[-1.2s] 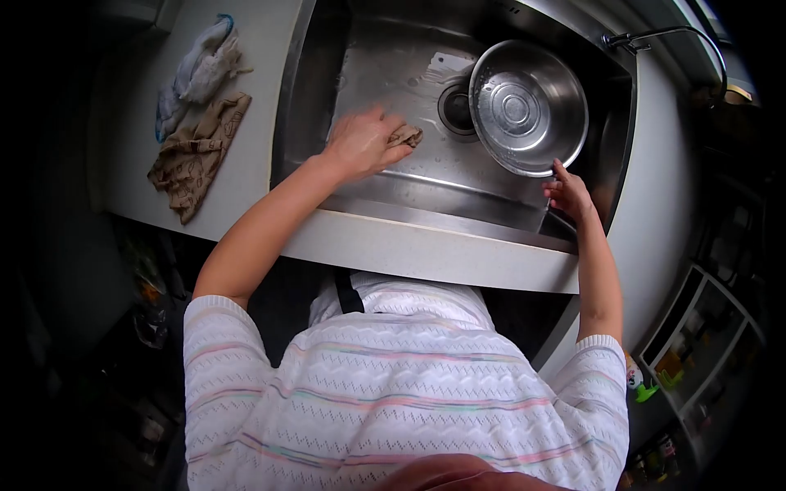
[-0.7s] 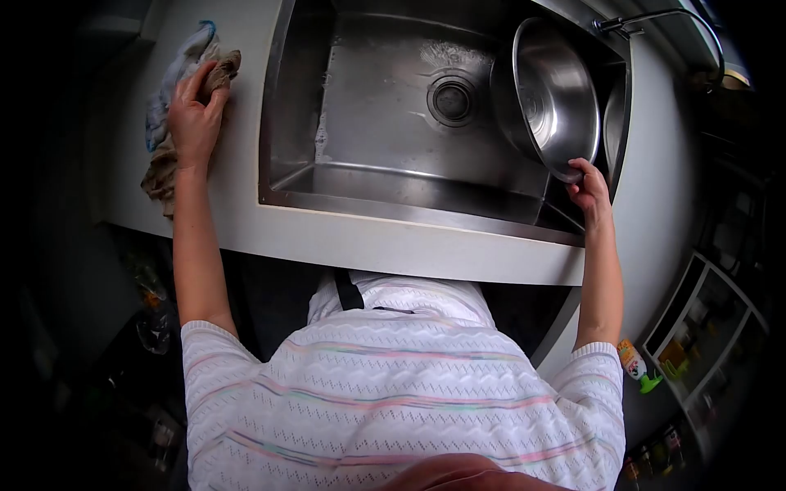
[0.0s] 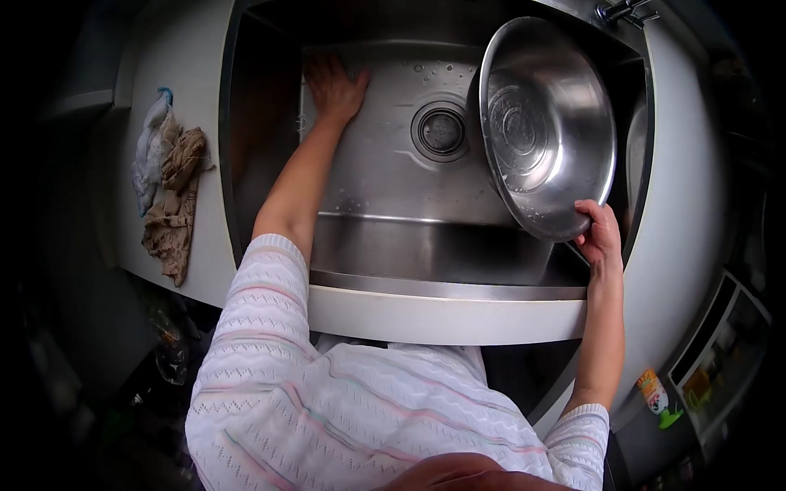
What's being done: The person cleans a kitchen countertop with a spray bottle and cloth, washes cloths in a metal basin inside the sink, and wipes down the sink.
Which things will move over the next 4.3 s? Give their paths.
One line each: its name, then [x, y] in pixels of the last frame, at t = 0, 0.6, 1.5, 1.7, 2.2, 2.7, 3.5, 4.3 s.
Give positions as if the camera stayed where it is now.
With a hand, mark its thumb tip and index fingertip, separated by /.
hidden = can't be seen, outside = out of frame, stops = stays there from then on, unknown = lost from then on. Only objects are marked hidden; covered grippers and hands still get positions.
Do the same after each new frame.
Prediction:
round metal basin: [543, 128] [558, 122] [547, 136] [550, 136] [553, 133] [547, 131] [505, 134] [505, 134]
metal drain strainer: [441, 130] [441, 130] [441, 130] [442, 132] [442, 131] [432, 127] [340, 174] [362, 185]
left hand: [368, 73]/[335, 52] [419, 95]/[402, 65] [388, 189]/[384, 193] [435, 134]/[439, 128] [432, 156]/[446, 148] [421, 153]/[433, 145] [331, 219]/[334, 215] [189, 336]/[182, 333]
right hand: [580, 201]/[579, 204] [585, 197]/[583, 201] [587, 195]/[583, 200] [587, 195]/[585, 201] [587, 195]/[584, 201] [582, 193]/[579, 197] [356, 220]/[343, 178] [362, 203]/[363, 186]

